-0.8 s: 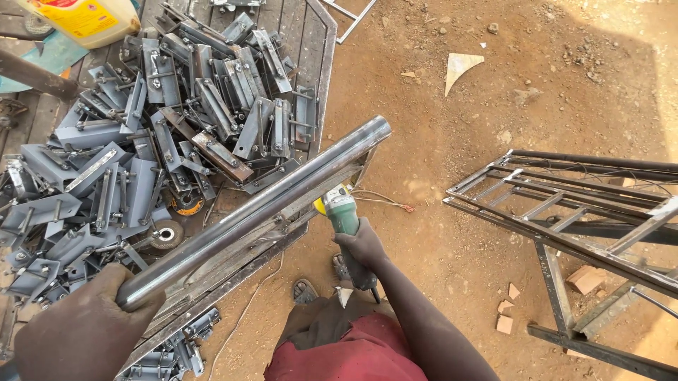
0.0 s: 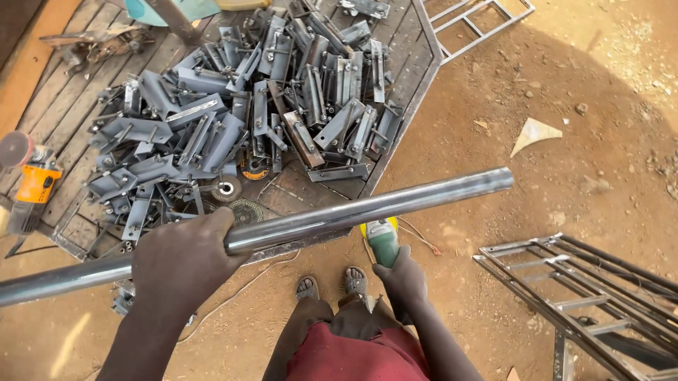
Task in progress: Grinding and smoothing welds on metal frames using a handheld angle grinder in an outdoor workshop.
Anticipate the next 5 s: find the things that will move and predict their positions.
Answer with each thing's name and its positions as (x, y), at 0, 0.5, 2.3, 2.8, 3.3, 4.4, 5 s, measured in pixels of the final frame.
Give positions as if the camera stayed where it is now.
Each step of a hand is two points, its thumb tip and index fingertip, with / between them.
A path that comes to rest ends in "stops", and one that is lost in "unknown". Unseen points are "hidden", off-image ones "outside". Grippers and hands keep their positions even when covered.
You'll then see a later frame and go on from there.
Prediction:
metal frame with round steel tube: (249, 238) (230, 256) (142, 266) (142, 257) (151, 263) (241, 230) (262, 239)
green angle grinder with yellow disc: (383, 246) (374, 258) hidden hidden (361, 231) (397, 242) (380, 267)
left hand: (252, 251)/(220, 242) (236, 244)/(236, 236) (252, 222)/(251, 222) (265, 210)/(271, 221) (245, 223)/(246, 226) (270, 235)/(235, 222) (323, 195)/(314, 184)
right hand: (374, 266)/(395, 260) (364, 276)/(385, 271) unknown

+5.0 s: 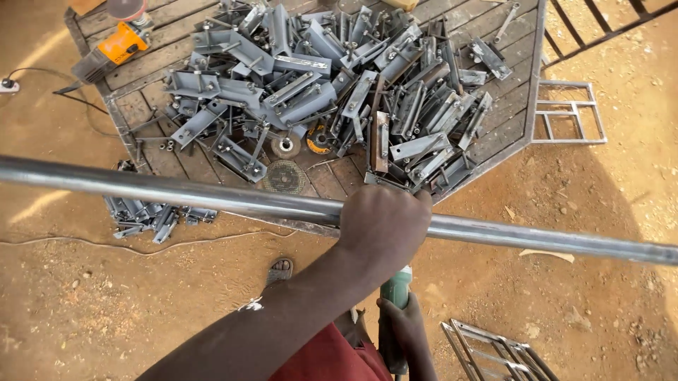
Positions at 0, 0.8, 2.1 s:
metal frame with round steel tube: (339, 215) (364, 197) (364, 201)
green angle grinder with yellow disc: (396, 294) (392, 248) (390, 243)
left hand: (422, 209)/(417, 193) (295, 199)/(264, 183) (290, 200)/(262, 187)
right hand: (381, 300)/(392, 301) (377, 255)/(388, 256) (374, 252)/(388, 254)

